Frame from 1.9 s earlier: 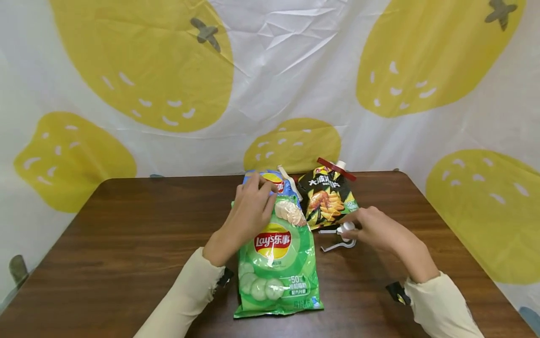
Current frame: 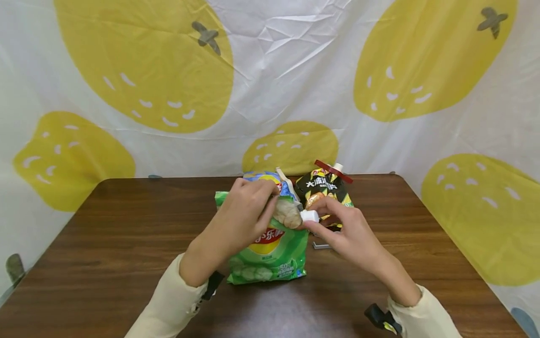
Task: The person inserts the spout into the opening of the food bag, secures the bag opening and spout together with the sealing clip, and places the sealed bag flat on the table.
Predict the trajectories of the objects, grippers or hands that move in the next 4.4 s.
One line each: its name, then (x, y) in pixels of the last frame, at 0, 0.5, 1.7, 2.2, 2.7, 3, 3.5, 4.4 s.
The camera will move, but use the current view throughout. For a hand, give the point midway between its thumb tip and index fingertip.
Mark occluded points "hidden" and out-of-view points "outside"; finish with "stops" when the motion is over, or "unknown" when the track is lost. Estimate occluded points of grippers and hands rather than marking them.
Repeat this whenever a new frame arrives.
green Lay's chip bag: (266, 240) (263, 237) (268, 246) (267, 243) (267, 248) (266, 249) (267, 251) (269, 255)
white capped spout: (309, 217) (309, 213) (307, 220) (306, 218) (305, 225) (305, 227) stops
left hand: (280, 196) (277, 193) (296, 212) (295, 210) (295, 203) (297, 204) (295, 204) (295, 226)
right hand: (308, 216) (311, 210) (302, 213) (299, 218) (299, 225) stops

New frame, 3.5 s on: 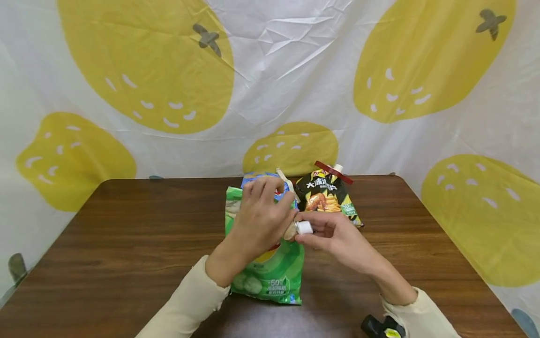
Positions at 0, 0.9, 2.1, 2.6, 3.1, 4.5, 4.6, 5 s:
green Lay's chip bag: (267, 252) (269, 255) (267, 262) (255, 243) (249, 240) (253, 244) (254, 244) (256, 247)
white capped spout: (303, 228) (301, 229) (291, 227) (283, 219) (279, 215) (282, 217) (282, 216) (287, 222)
gray sealing clip: (323, 244) (323, 244) (323, 244) (327, 242) (330, 242) (314, 239) (311, 235) (291, 233)
left hand: (295, 205) (295, 226) (288, 226) (281, 215) (278, 211) (282, 213) (281, 214) (285, 219)
right hand: (295, 227) (295, 227) (289, 220) (298, 224) (338, 239) (323, 245) (319, 241) (297, 236)

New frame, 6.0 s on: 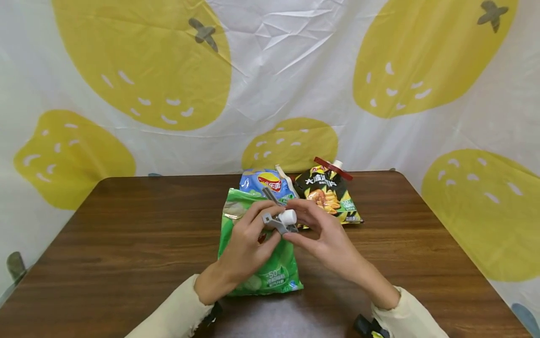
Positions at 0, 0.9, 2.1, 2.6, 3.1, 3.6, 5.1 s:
green Lay's chip bag: (258, 244) (259, 252) (252, 249) (249, 245) (246, 243) (240, 238) (261, 259)
white capped spout: (287, 218) (285, 220) (282, 215) (279, 213) (275, 209) (268, 203) (291, 223)
gray sealing clip: (277, 218) (277, 224) (307, 275) (308, 279) (300, 258) (305, 249) (285, 228)
left hand: (286, 215) (284, 216) (284, 213) (281, 212) (276, 206) (270, 202) (289, 219)
right hand: (288, 217) (288, 212) (291, 235) (312, 261) (314, 248) (323, 241) (291, 237)

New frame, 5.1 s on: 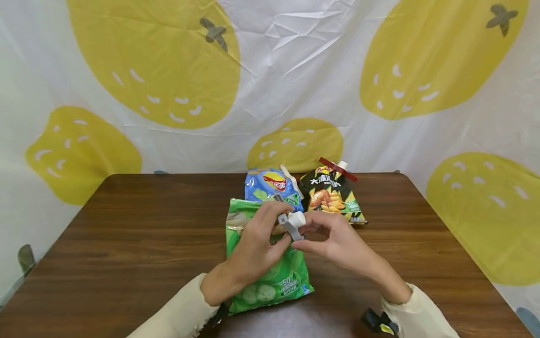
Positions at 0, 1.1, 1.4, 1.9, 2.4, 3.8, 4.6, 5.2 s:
green Lay's chip bag: (266, 255) (264, 246) (264, 243) (265, 242) (262, 250) (270, 248) (270, 263) (271, 265)
white capped spout: (296, 221) (295, 218) (297, 215) (298, 211) (295, 214) (300, 216) (304, 226) (304, 230)
gray sealing clip: (289, 225) (283, 217) (285, 215) (287, 210) (283, 209) (290, 211) (289, 218) (290, 223)
left hand: (294, 217) (290, 212) (290, 213) (290, 210) (260, 189) (289, 211) (292, 215) (290, 221)
right hand: (295, 235) (292, 217) (295, 213) (297, 211) (295, 212) (295, 212) (292, 223) (292, 226)

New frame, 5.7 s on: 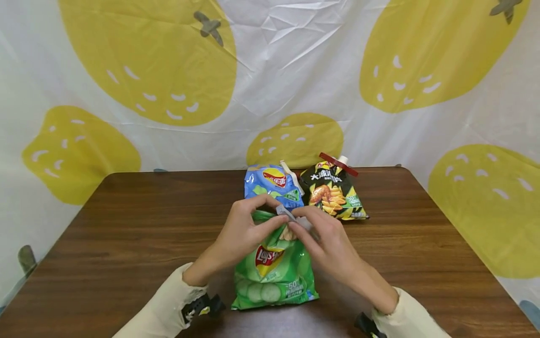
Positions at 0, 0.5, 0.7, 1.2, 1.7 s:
green Lay's chip bag: (273, 261) (266, 256) (260, 251) (223, 249) (195, 224)
white capped spout: (303, 223) (299, 220) (293, 217) (246, 208) (218, 185)
gray sealing clip: (289, 216) (286, 217) (280, 215) (239, 210) (212, 189)
left hand: (289, 214) (259, 216) (246, 243) (211, 244) (185, 226)
right hand: (291, 220) (289, 221) (282, 218) (265, 241) (234, 234)

